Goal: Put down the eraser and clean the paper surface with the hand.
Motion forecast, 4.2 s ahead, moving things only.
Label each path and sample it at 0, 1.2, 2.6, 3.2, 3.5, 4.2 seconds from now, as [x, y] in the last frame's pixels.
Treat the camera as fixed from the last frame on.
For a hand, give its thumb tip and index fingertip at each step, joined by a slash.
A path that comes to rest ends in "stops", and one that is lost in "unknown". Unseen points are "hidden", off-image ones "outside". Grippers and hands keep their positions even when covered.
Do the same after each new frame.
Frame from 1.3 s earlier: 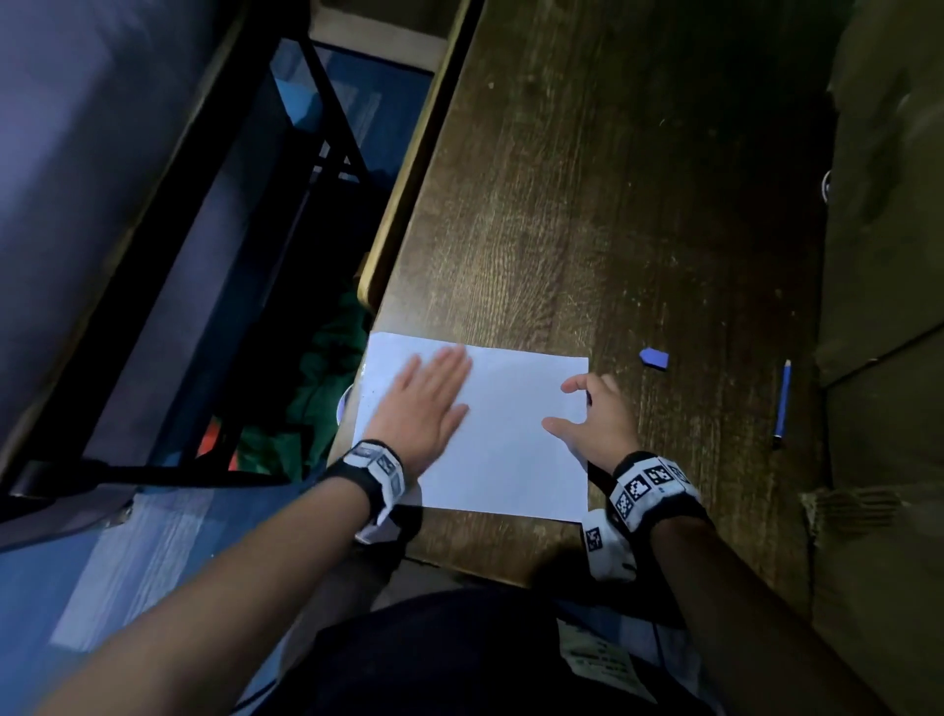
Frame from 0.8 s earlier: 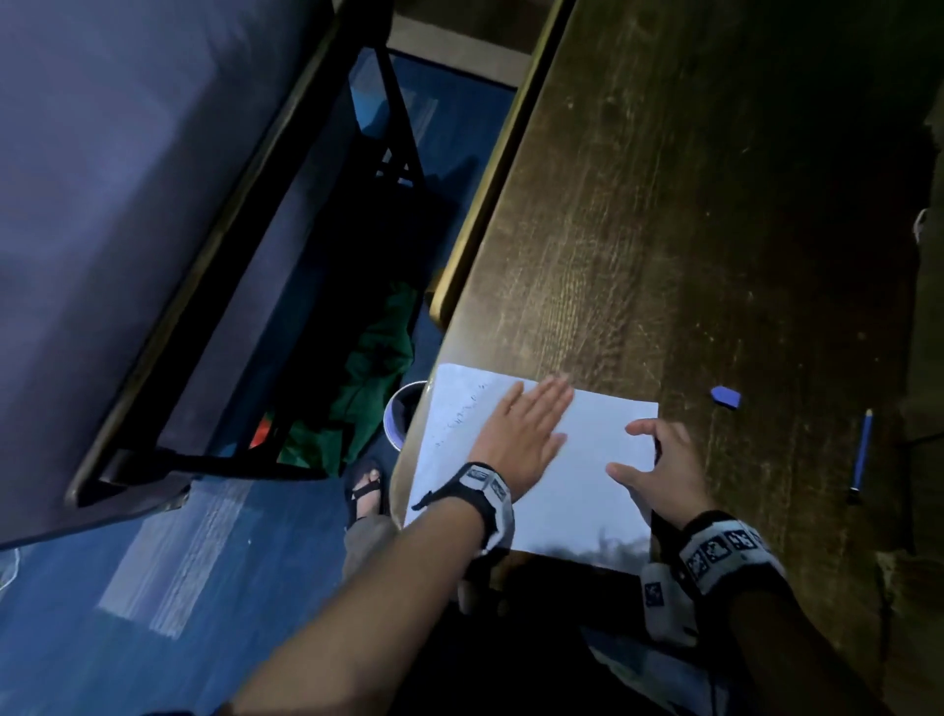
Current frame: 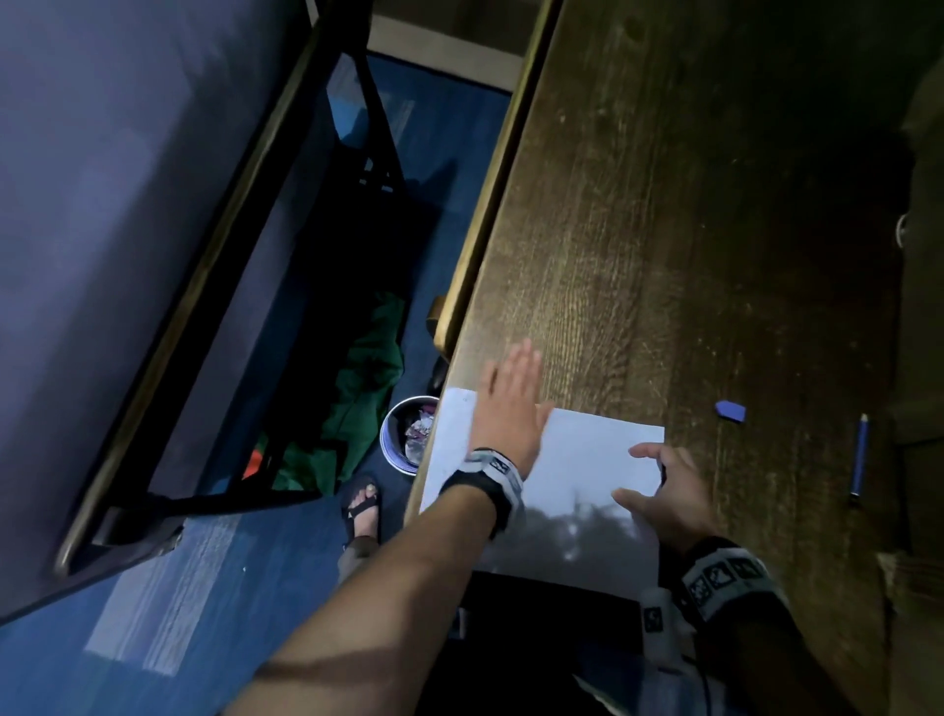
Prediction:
left hand: [550, 394]/[532, 345] [591, 550]/[600, 487] [449, 427]/[430, 378] [523, 455]/[514, 398] [461, 410]/[439, 358] [498, 421]/[479, 370]

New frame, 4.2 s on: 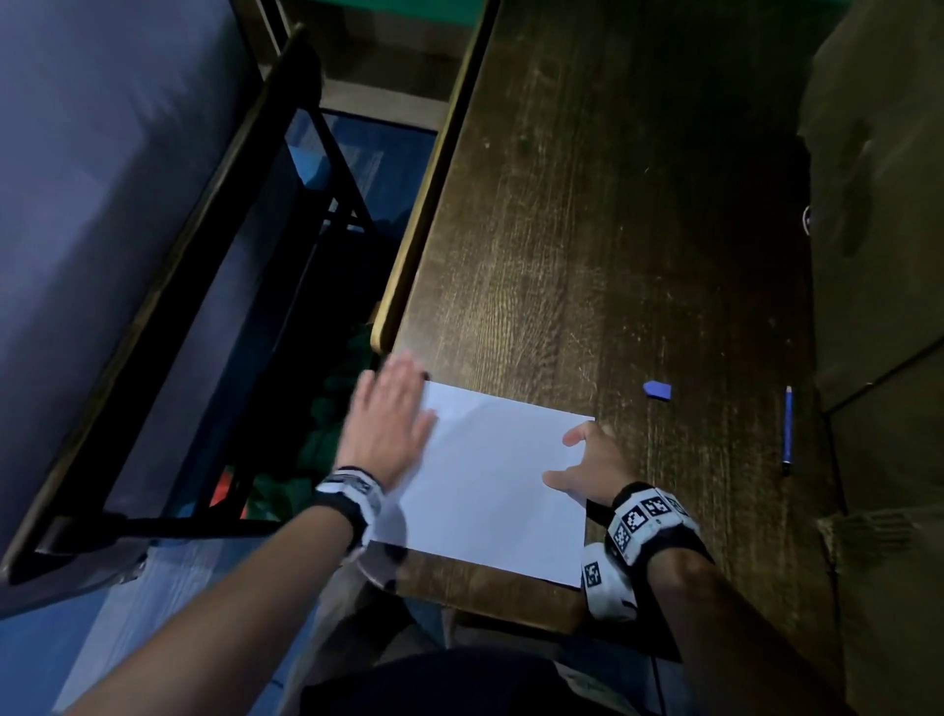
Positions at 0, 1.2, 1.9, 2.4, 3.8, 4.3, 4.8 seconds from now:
left hand: [429, 410]/[412, 366] [494, 443]/[483, 396] [525, 491]/[522, 437] [557, 500]/[553, 440] [543, 478]/[547, 429] [516, 476]/[517, 425] [520, 448]/[505, 398]
right hand: [549, 475]/[566, 445] [580, 454]/[565, 447] [581, 454]/[567, 448] [578, 453]/[568, 448] [592, 456]/[575, 442] stops

